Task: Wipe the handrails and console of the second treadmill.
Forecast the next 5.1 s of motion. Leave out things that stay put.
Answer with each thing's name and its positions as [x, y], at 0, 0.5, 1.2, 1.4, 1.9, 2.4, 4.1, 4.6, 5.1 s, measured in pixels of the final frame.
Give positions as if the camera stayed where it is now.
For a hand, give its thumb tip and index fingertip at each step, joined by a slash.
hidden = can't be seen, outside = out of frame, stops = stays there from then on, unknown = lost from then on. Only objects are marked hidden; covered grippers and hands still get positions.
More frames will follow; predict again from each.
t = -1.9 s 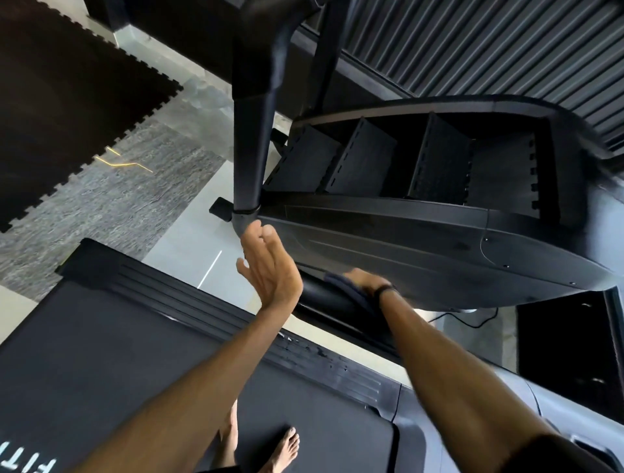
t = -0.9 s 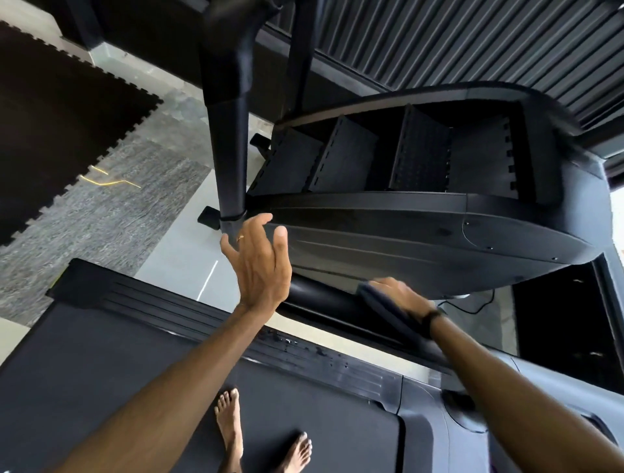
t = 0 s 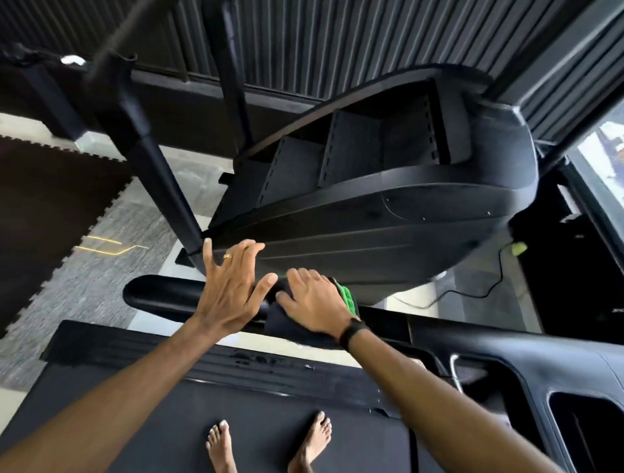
dark gray and green towel: [304, 322] [408, 313] [449, 333] [393, 327] [252, 314] [194, 307] hidden [225, 335] [250, 330]
left hand: [276, 268]/[262, 248] [370, 276]/[351, 254] [396, 276]/[383, 260] [347, 272]/[345, 256] [179, 249]/[198, 243] [84, 279]/[114, 279] unknown
right hand: [288, 300]/[300, 297] [386, 298]/[395, 303] [416, 297]/[429, 305] [365, 291]/[382, 298] [226, 276]/[245, 281] [165, 279]/[189, 285] unknown

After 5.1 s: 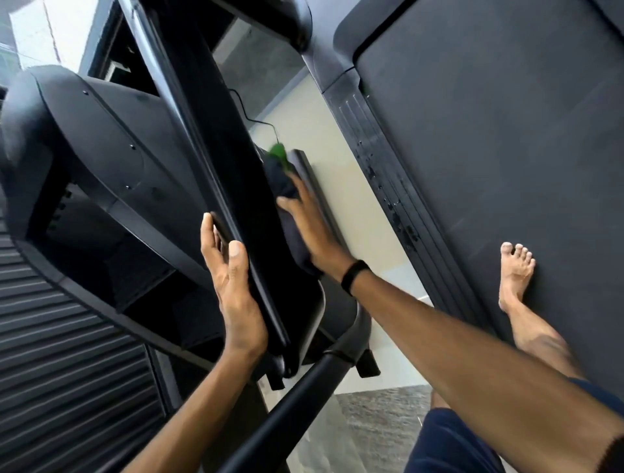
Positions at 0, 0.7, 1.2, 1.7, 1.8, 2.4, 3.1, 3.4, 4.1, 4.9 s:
dark gray and green towel: [287, 205] [282, 201] [249, 138] [200, 73] [199, 46] [199, 23] [183, 30] [197, 51] [239, 105] [252, 218]
left hand: [234, 246]/[211, 216] [196, 162]/[182, 141] [207, 164]/[187, 140] outside outside [120, 4]/outside outside outside [152, 12]/outside [210, 237]/[207, 204]
right hand: [276, 203]/[279, 178] [273, 200]/[273, 177] [242, 124]/[247, 108] [183, 67]/[176, 32] [180, 31]/[185, 17] [180, 20]/outside [151, 23]/outside [186, 78]/[179, 30] [221, 112]/[226, 84] [253, 284]/[240, 234]

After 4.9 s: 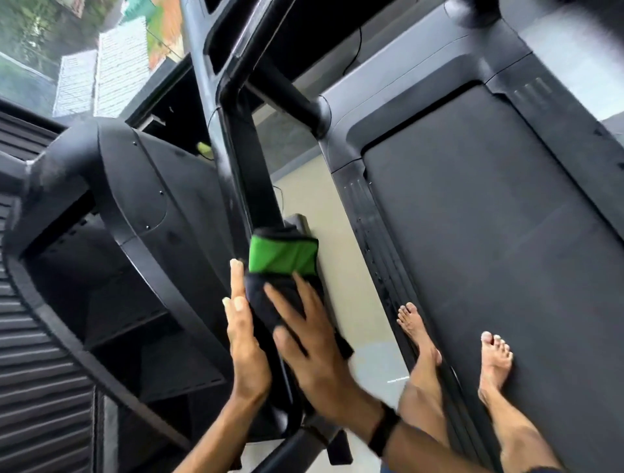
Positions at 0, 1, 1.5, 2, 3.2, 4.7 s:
dark gray and green towel: [286, 283] [306, 377] [252, 301] [221, 185] [205, 91] [351, 232]
left hand: [246, 293]/[241, 262] [259, 296]/[252, 269] [193, 314]/[207, 289] [176, 261]/[192, 241] [146, 123]/[169, 122] [256, 251]/[269, 248]
right hand: [278, 340]/[273, 294] [262, 406]/[268, 356] [232, 348]/[246, 346] [209, 218]/[215, 218] [188, 142]/[205, 145] [328, 163]/[353, 205]

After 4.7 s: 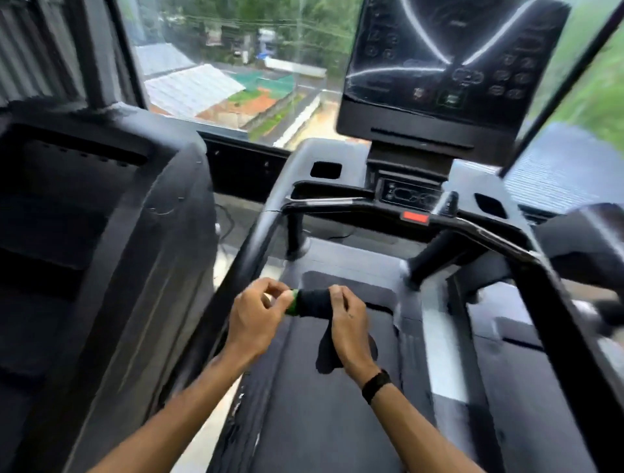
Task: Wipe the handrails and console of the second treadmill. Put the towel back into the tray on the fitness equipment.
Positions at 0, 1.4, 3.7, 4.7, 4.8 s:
dark gray and green towel: [322, 314] outside hidden hidden hidden
left hand: [292, 292]/[289, 295] outside unknown
right hand: [333, 287]/[325, 307] outside unknown

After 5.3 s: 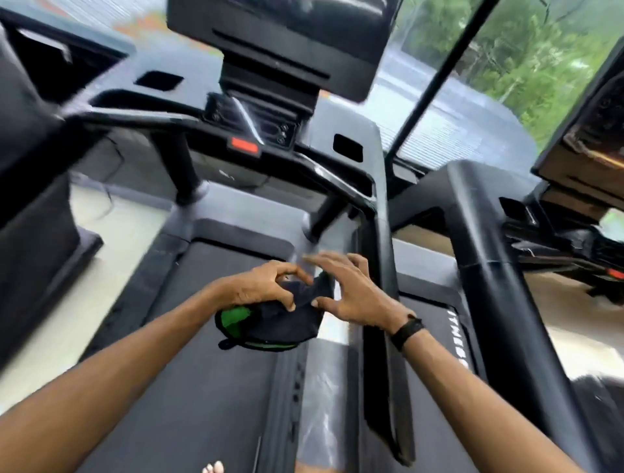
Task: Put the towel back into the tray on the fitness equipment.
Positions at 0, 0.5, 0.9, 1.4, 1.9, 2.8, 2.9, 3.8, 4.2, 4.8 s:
dark gray and green towel: [275, 317] [147, 224] outside hidden hidden hidden hidden hidden hidden hidden
left hand: [292, 309]/[305, 286] [70, 214]/[87, 205] outside unknown
right hand: [312, 296]/[301, 260] [175, 178]/[199, 177] outside unknown

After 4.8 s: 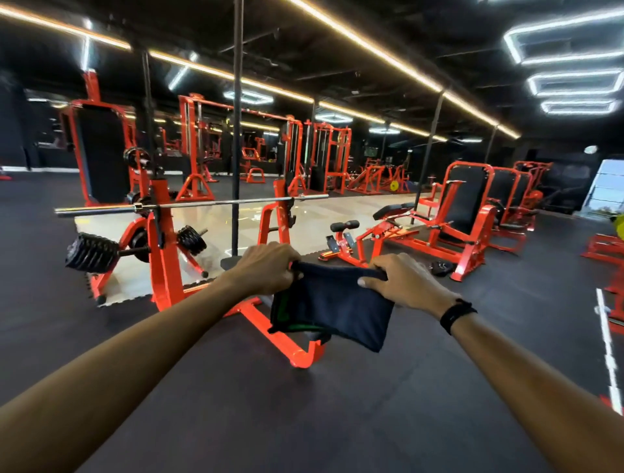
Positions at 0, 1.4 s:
dark gray and green towel: [333, 304] [306, 264]
left hand: [300, 269]/[296, 268] [295, 254]/[297, 254]
right hand: [355, 277]/[371, 281] [314, 263]/[317, 264]

